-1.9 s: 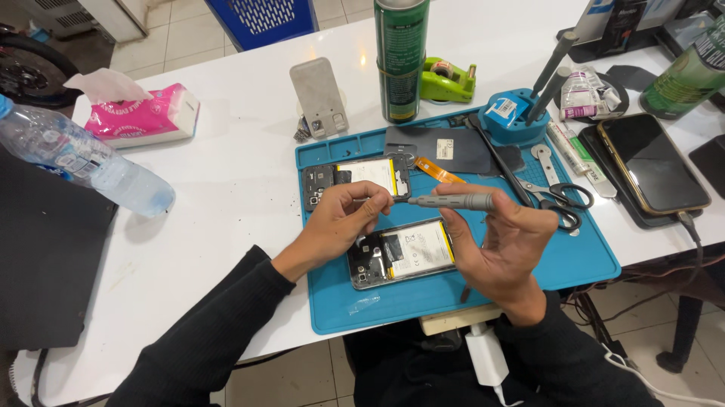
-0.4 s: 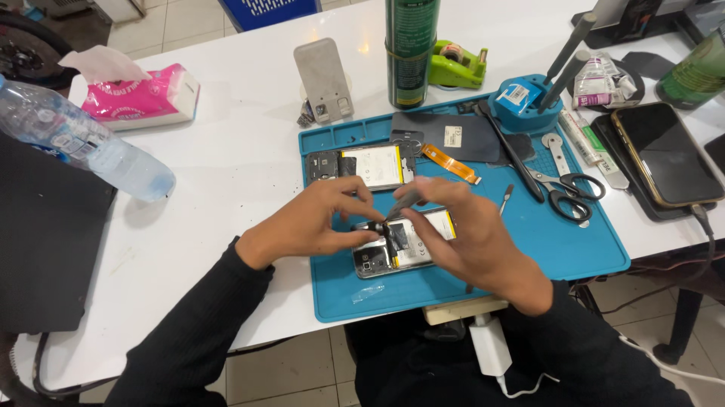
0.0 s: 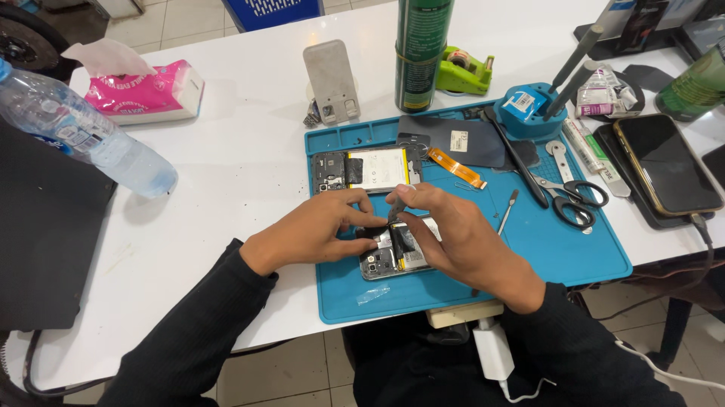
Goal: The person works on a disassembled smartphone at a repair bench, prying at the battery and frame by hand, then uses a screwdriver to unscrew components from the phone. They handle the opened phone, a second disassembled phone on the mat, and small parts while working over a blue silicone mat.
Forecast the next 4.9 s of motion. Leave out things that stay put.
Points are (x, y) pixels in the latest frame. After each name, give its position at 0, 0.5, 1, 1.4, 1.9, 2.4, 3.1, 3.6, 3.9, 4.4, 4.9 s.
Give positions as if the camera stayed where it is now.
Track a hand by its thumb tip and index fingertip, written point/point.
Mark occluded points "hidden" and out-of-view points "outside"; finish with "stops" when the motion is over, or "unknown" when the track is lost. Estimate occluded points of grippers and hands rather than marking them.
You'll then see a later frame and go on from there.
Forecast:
gray precision screwdriver: (397, 209) (392, 210) (377, 212) (384, 213) (383, 207) (516, 198) (502, 207) (489, 192) (487, 193) (482, 193) (489, 186)
opened smartphone with exposed battery: (408, 246) (402, 252) (394, 254) (400, 251) (393, 254) (406, 246) (412, 246) (412, 247) (413, 246) (413, 243) (409, 242)
left hand: (370, 250)/(387, 226) (369, 254)/(384, 232) (361, 242)/(376, 224) (364, 241)/(375, 225) (359, 240)/(372, 223) (360, 241)/(374, 225) (367, 240)/(378, 224) (368, 238)/(378, 225) (370, 239)/(378, 225) (375, 258)/(374, 220) (372, 276)/(364, 220)
right hand: (403, 224)/(401, 193) (392, 225)/(387, 192) (385, 236)/(371, 203) (391, 233)/(379, 199) (378, 229)/(377, 204) (497, 205)/(504, 179) (494, 220)/(497, 209) (486, 201)/(475, 186) (483, 199)/(474, 184) (481, 200)/(477, 186) (481, 196)/(488, 182)

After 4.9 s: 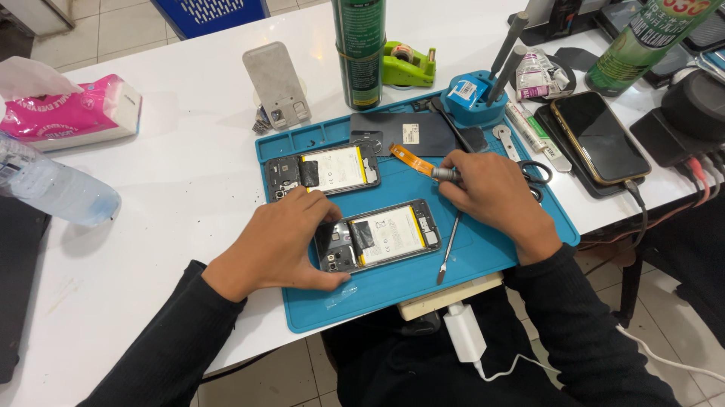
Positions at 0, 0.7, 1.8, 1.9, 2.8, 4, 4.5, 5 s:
gray precision screwdriver: (449, 174) (455, 172) (442, 181) (442, 181) (423, 184) (432, 184) (430, 190) (434, 184)
left hand: (344, 277)/(330, 223) (347, 267)/(349, 208) (326, 286)/(327, 224) (330, 287)/(326, 224) (418, 217)/(412, 185) (404, 189)/(409, 185) (409, 193)/(415, 194) (422, 216)/(429, 198)
right hand: (442, 185)/(447, 171) (443, 180)/(444, 170) (432, 184)/(434, 173) (430, 185)/(432, 172) (427, 181)/(420, 153) (427, 191)/(438, 170) (428, 192)/(434, 172) (427, 191)/(432, 169)

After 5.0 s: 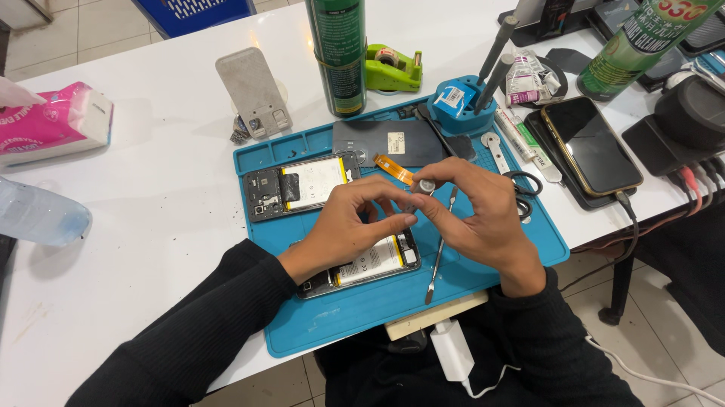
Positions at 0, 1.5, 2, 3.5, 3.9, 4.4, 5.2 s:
gray precision screwdriver: (421, 193) (415, 202) (431, 202) (425, 214) stops
left hand: (410, 225)/(417, 206) (399, 218)/(385, 219) (412, 231)/(422, 212) (408, 233)/(386, 233) (415, 243)/(421, 225) (412, 246)/(420, 231) (411, 248)/(404, 233)
right hand: (415, 201)/(419, 178) (406, 211)/(415, 190) (426, 208)/(435, 189) (417, 223)/(425, 198) (422, 221)/(432, 199) (421, 228)/(429, 203) (423, 227)/(426, 203)

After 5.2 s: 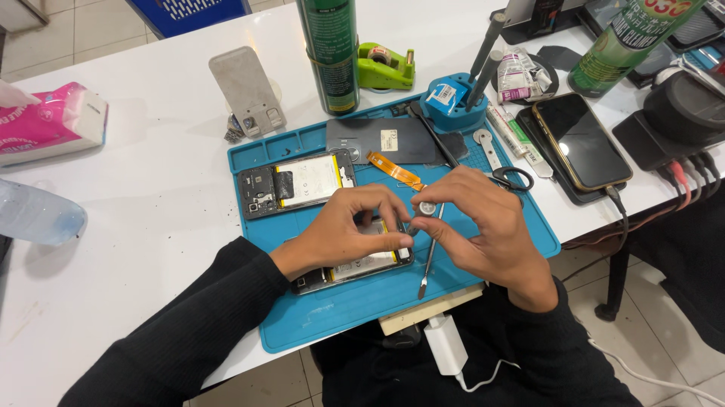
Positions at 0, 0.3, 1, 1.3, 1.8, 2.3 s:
gray precision screwdriver: (423, 213) (424, 218) (428, 222) (430, 232) (428, 241) (432, 245)
left hand: (406, 245)/(400, 230) (403, 241)/(378, 239) (408, 258)/(405, 230) (411, 265)/(427, 243) (408, 277)/(416, 250) (407, 273)/(382, 254)
right hand: (417, 224)/(420, 200) (416, 230)/(422, 205) (422, 230)/(432, 206) (425, 240)/(433, 216) (421, 252)/(428, 226) (427, 258)/(434, 230)

